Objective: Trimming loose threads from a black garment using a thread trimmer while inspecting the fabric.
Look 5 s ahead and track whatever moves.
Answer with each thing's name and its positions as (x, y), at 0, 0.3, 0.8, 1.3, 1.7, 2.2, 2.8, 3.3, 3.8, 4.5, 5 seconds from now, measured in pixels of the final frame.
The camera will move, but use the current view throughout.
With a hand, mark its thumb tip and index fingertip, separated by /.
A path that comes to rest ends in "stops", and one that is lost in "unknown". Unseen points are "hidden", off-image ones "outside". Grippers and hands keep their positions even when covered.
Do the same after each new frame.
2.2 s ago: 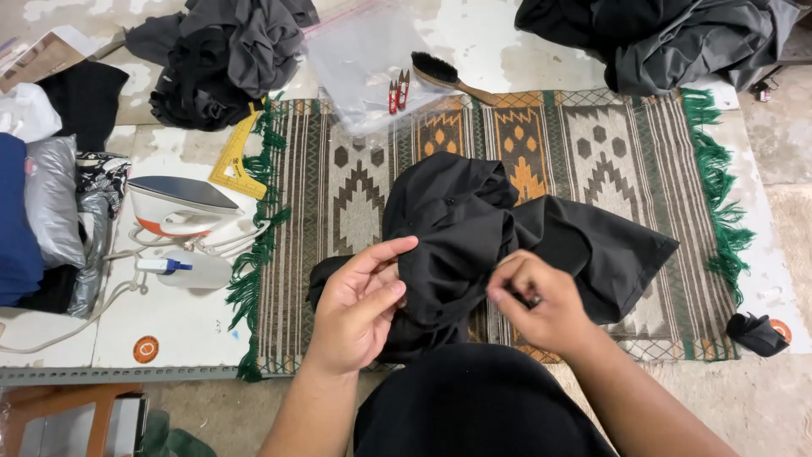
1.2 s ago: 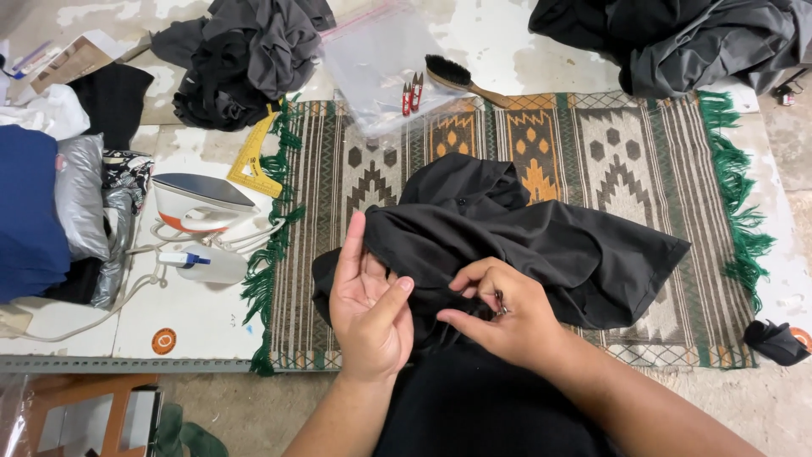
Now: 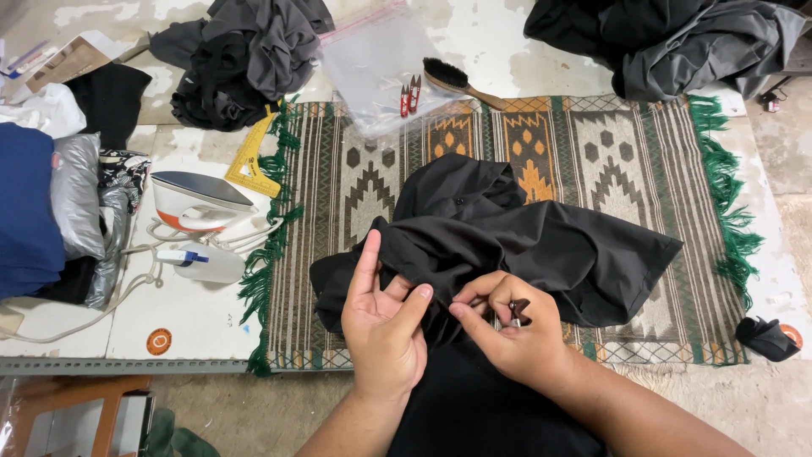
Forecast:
black garment: (488, 244) (489, 243) (487, 243) (485, 238) (485, 243) (490, 239) (484, 246) (480, 246) (470, 249) stops
thread trimmer: (518, 314) (526, 307) (527, 321) (567, 287) (568, 299) (540, 275) (541, 303) (511, 319) (509, 276) (560, 222) (509, 272)
left hand: (426, 288)/(372, 233) (427, 292)/(384, 232) (442, 293)/(432, 264) (445, 296)/(430, 256) (409, 294)/(397, 239) (389, 306)/(375, 248) (471, 304)/(463, 329) (466, 286)/(460, 306) (454, 296)/(448, 313) (381, 285)/(390, 278) (411, 270)/(407, 249)
right hand: (459, 308)/(509, 324) (474, 306)/(517, 312) (469, 311)/(520, 327) (518, 282)/(552, 302) (542, 315)/(577, 326) (509, 290)/(539, 278) (505, 319)/(537, 311) (496, 342)/(517, 327) (476, 283)/(507, 286) (537, 208)/(551, 224) (479, 287)/(507, 279)

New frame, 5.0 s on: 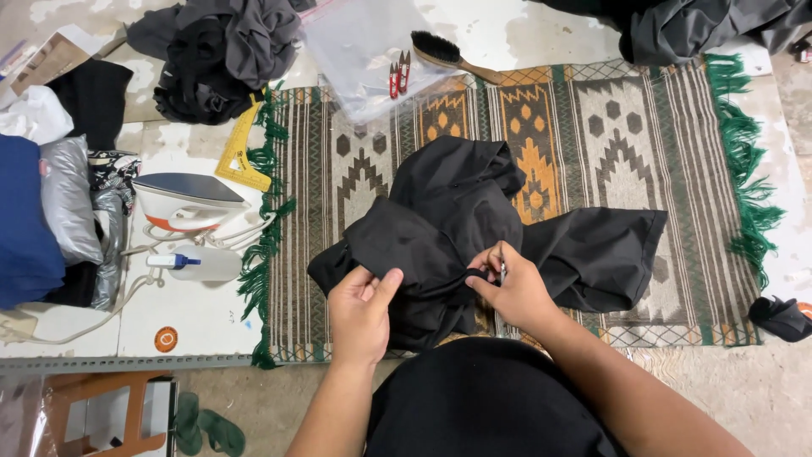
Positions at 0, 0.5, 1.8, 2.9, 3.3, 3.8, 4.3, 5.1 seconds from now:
black garment: (457, 241) (450, 240) (463, 239) (489, 250) (468, 255) (453, 250) (449, 247) (443, 252)
thread trimmer: (502, 267) (536, 257) (570, 303) (587, 324) (581, 313) (579, 286) (538, 323) (536, 323)
left hand: (396, 273)/(393, 249) (371, 271)/(369, 294) (417, 292)/(383, 275) (517, 336)/(508, 296) (483, 333)/(480, 302) (480, 317)/(468, 295) (469, 319)/(457, 297) (475, 330)/(467, 303)
right hand: (472, 282)/(501, 274) (495, 280)/(536, 264) (510, 297)/(562, 307) (532, 327)/(590, 330) (524, 324)/(575, 323) (522, 287)/(566, 302) (525, 336)/(525, 306) (513, 333)/(518, 315)

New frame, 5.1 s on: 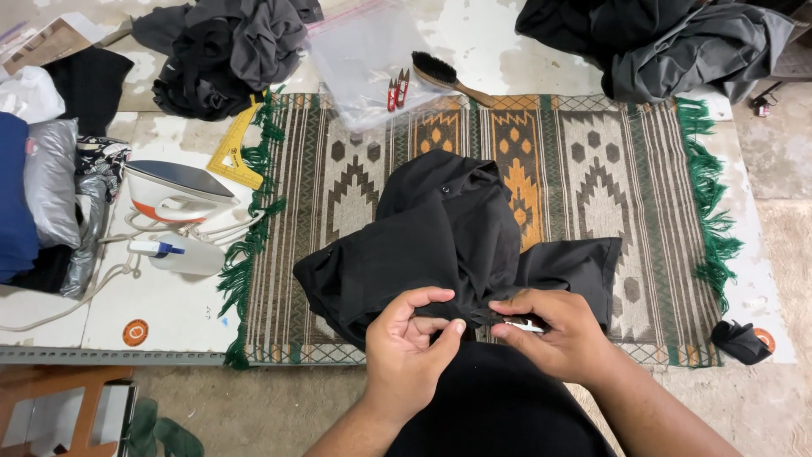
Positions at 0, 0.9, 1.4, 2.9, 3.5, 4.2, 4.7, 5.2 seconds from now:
black garment: (434, 249) (437, 250) (436, 250) (416, 242) (415, 242) (411, 238) (402, 235) (404, 238)
thread trimmer: (518, 322) (514, 324) (508, 292) (486, 302) (510, 273) (513, 246) (504, 302) (485, 295)
left hand: (461, 323)/(454, 297) (463, 324)/(456, 294) (410, 301)/(393, 279) (439, 281)/(443, 265) (411, 263)/(391, 246) (421, 276)/(422, 275) (402, 259)/(406, 266) (362, 237)/(367, 258)
right hand: (495, 331)/(501, 314) (491, 334)/(492, 311) (474, 322)/(482, 284) (470, 299)/(468, 283) (488, 274)/(488, 269) (483, 249)/(487, 246) (462, 299)/(487, 295) (472, 296)/(480, 284)

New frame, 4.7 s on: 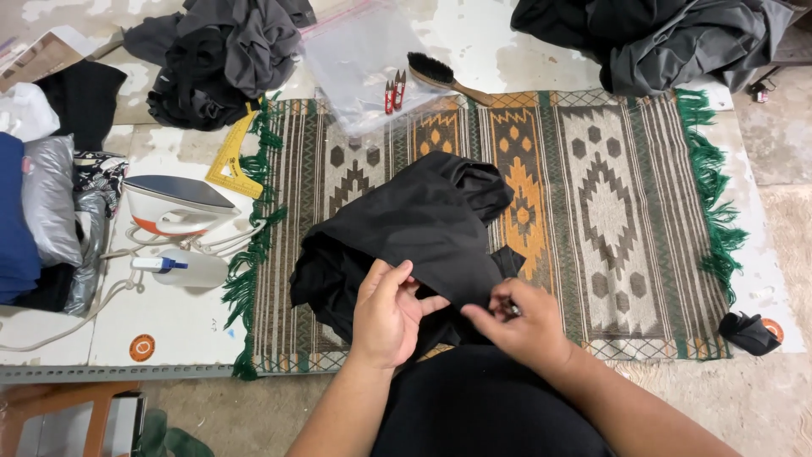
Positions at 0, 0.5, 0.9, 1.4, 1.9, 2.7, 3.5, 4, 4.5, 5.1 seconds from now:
black garment: (406, 244) (408, 247) (393, 249) stops
thread trimmer: (511, 307) (491, 300) (505, 286) (530, 230) (525, 303) (520, 326) (507, 324) (501, 330) (502, 337) (515, 290)
left hand: (407, 268)/(411, 275) (367, 250)/(372, 270) (458, 286)/(464, 295) (484, 316)/(490, 320) (474, 309)/(477, 302) (456, 321)/(453, 295) (408, 318)/(417, 276) (412, 320)/(412, 258) (410, 320)/(413, 252) (400, 323)/(403, 248)
right hand: (469, 306)/(494, 301) (479, 301)/(486, 289) (475, 290)/(480, 289) (499, 239)/(509, 248) (490, 324)/(498, 316) (480, 367)/(496, 346) (463, 367)/(473, 319) (467, 343)/(468, 323) (469, 357)/(476, 320) (479, 295)/(483, 292)

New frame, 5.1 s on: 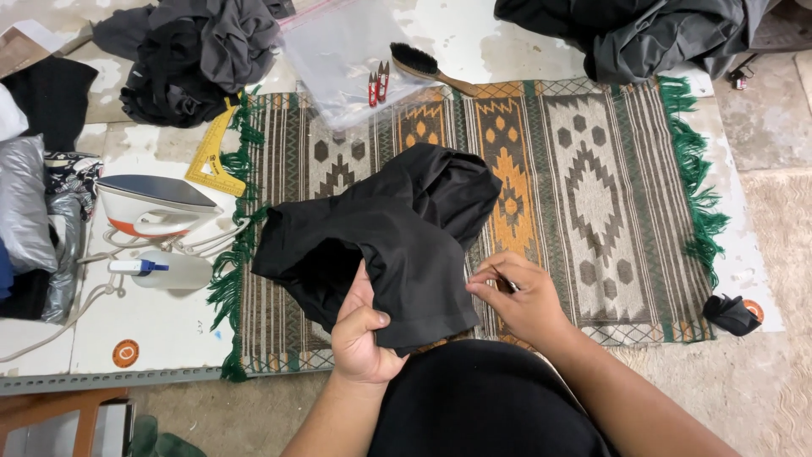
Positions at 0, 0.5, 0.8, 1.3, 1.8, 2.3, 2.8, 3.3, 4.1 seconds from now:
thread trimmer: (504, 281) (490, 266) (537, 294) (495, 333) (520, 303) (528, 302) (557, 306) (512, 302) (511, 303)
left hand: (388, 319)/(389, 242) (390, 330)/(397, 253) (405, 325)/(388, 287) (426, 336)/(412, 287) (420, 341)/(409, 296) (483, 335)/(475, 325) (443, 333)/(459, 292) (481, 332)/(450, 276) (453, 300)/(457, 264)
right hand: (468, 287)/(472, 284) (457, 270)/(465, 272) (516, 308)/(502, 280) (454, 344)/(444, 317) (481, 324)/(481, 321) (489, 319)/(489, 324) (527, 345)/(539, 344) (477, 322)/(482, 311) (493, 313)/(493, 314)

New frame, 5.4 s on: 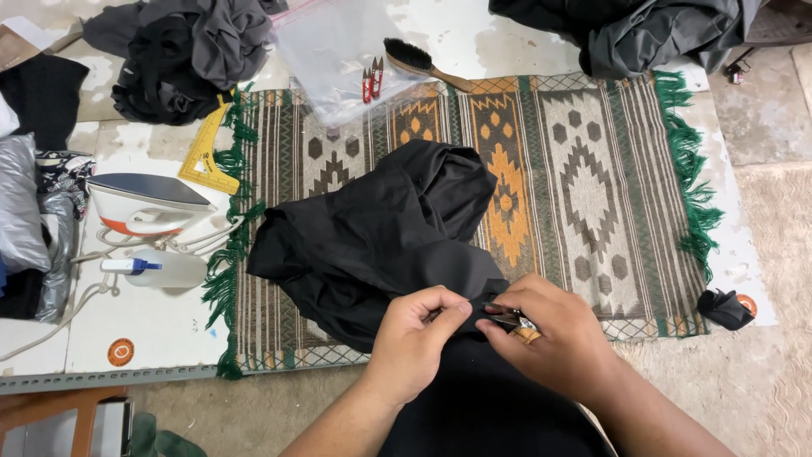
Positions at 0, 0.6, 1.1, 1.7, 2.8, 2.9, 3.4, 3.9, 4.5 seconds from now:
black garment: (374, 244) (371, 246) (375, 245) (373, 238) (393, 233) (396, 236) (405, 232) (418, 243) (433, 245)
thread trimmer: (513, 324) (524, 302) (532, 284) (548, 282) (626, 253) (619, 254) (514, 292) (609, 262) (639, 245)
left hand: (467, 306)/(469, 326) (466, 309)/(481, 305) (448, 286)/(453, 276) (459, 244)/(462, 232) (415, 258)/(424, 274) (426, 275)/(430, 286) (465, 300)/(465, 313) (428, 308)/(411, 321) (423, 304)/(415, 319)
right hand: (481, 325)/(494, 308) (503, 313)/(501, 318) (496, 317)/(505, 304) (519, 294)/(508, 266) (597, 259)/(595, 259) (588, 256)/(590, 264) (483, 303)/(511, 306) (564, 278)/(599, 280) (609, 249)/(632, 255)

